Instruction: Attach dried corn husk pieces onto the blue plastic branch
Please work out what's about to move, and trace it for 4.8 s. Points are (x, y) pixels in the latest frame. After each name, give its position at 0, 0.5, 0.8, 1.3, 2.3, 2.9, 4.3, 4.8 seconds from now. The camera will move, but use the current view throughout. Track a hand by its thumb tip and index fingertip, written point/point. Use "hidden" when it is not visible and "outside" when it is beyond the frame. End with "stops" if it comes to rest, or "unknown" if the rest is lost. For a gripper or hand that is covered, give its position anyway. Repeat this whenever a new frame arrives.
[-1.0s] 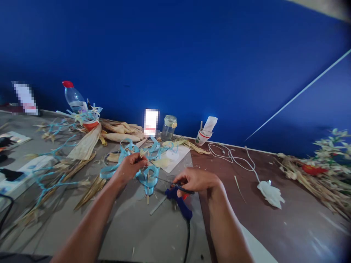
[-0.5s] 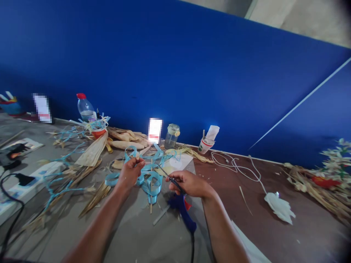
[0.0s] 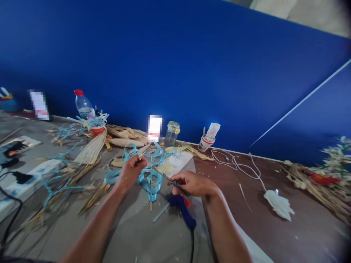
black-handled scissors: (173, 183) (175, 185) (176, 185) (177, 186) (177, 186) (177, 187) (147, 184) (151, 182)
small dried corn husk piece: (140, 156) (144, 159) (146, 159) (147, 161) (148, 161) (147, 161) (136, 157) (152, 164)
left hand: (147, 162)/(144, 164) (150, 165)/(148, 167) (152, 167)/(149, 168) (153, 169)/(150, 170) (154, 170)/(150, 171) (154, 169)/(150, 171) (146, 159)/(143, 160) (153, 162)/(150, 165)
right hand: (172, 192)/(168, 191) (174, 196)/(174, 195) (176, 195)/(173, 194) (177, 195)/(173, 194) (177, 196)/(174, 195) (178, 199)/(173, 197) (149, 186)/(147, 180) (153, 163)/(154, 164)

